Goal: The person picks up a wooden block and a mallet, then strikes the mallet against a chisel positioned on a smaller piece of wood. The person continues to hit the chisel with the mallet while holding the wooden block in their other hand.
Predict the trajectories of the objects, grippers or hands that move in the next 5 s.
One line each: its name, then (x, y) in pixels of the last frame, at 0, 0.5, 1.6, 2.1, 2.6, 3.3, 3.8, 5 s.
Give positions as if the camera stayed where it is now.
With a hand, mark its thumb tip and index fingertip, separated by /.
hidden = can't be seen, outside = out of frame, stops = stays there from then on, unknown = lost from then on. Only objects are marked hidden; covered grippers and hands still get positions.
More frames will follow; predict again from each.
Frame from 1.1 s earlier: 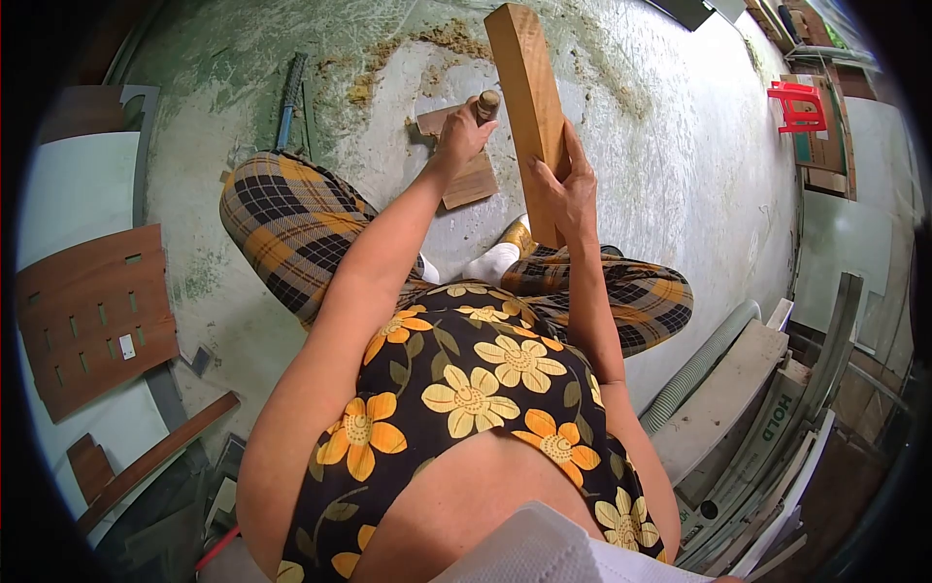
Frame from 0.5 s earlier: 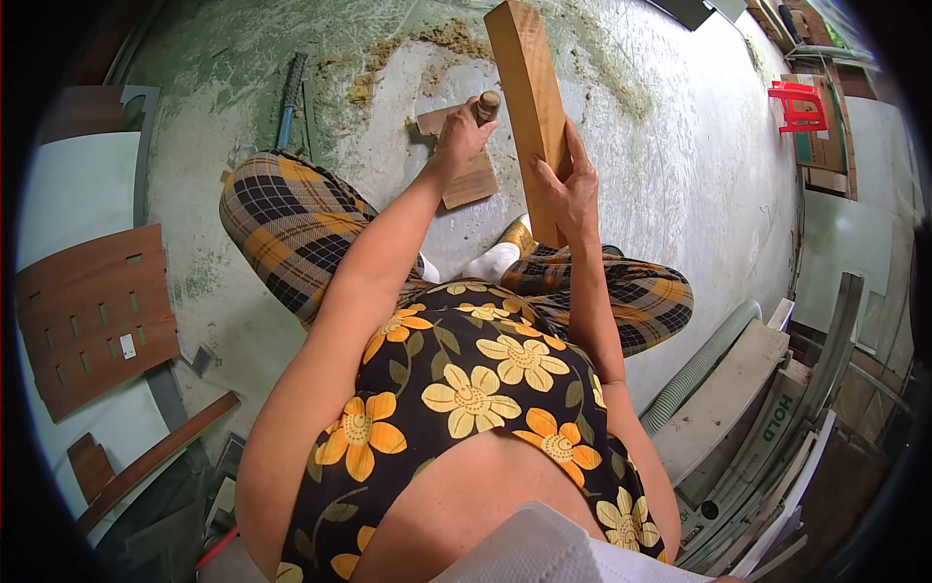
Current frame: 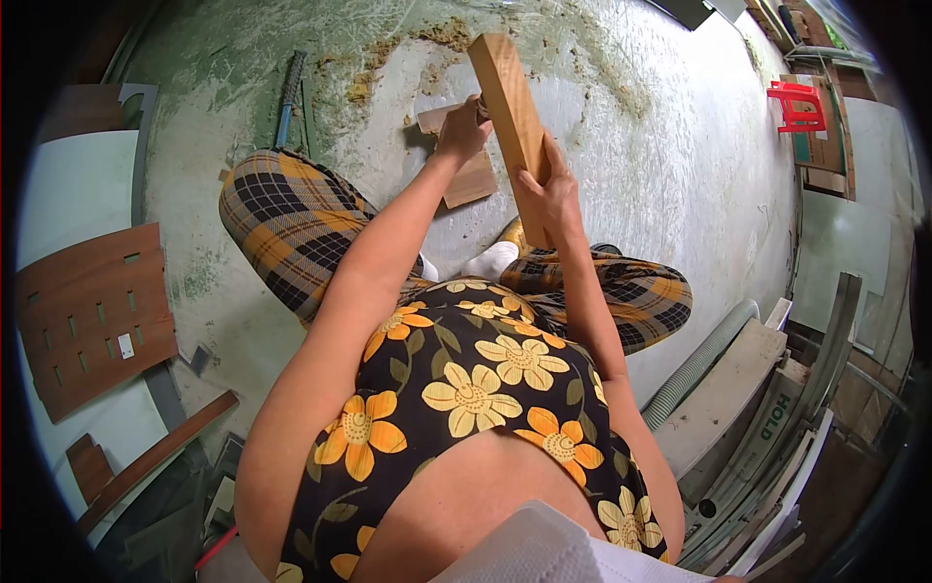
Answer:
long wooden block: (518, 136) (536, 121) (522, 105) (521, 118) (536, 120) (516, 126) (541, 111) (514, 128)
right hand: (528, 169)/(548, 130) (536, 164)/(559, 124) (524, 156)/(553, 111) (525, 162)/(552, 119) (539, 163)/(565, 121) (522, 166)/(545, 123) (543, 157)/(570, 114) (520, 160)/(544, 119)

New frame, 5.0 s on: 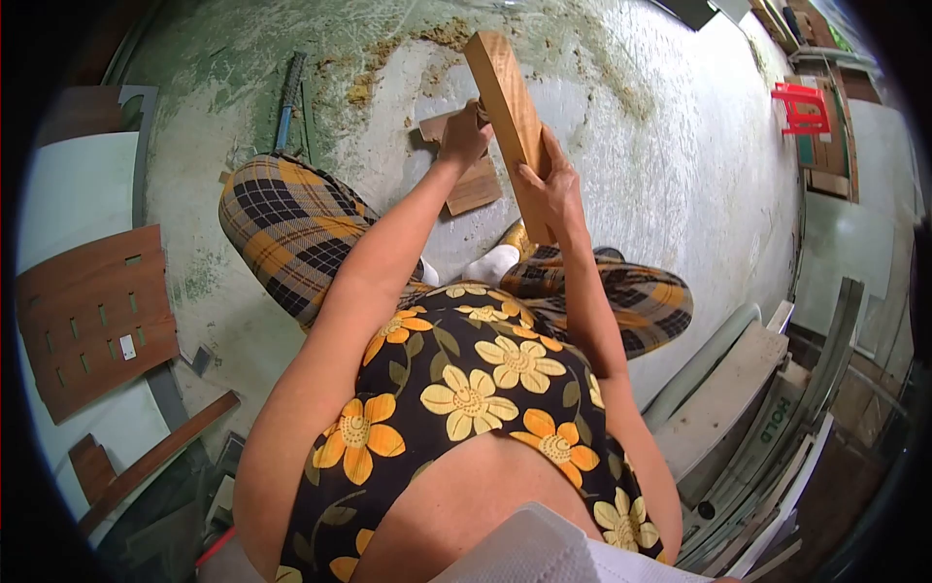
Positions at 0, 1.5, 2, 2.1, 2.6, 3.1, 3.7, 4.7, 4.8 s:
long wooden block: (515, 133) (543, 103) (537, 102) (521, 133) (547, 118) (519, 140) (534, 149) (582, 166) (580, 165)
left hand: (497, 121)/(486, 105) (498, 122)/(485, 106) (500, 123)/(486, 105) (500, 123)/(486, 107) (499, 122)/(483, 107) (497, 125)/(485, 106) (491, 127)/(481, 111) (491, 139)/(482, 132) (492, 141)/(482, 133)
right hand: (521, 164)/(546, 124) (538, 162)/(568, 118) (535, 163)/(566, 117) (531, 168)/(554, 128) (549, 167)/(576, 124) (523, 175)/(546, 134) (540, 189)/(563, 152) (575, 199)/(599, 170) (573, 198)/(599, 170)

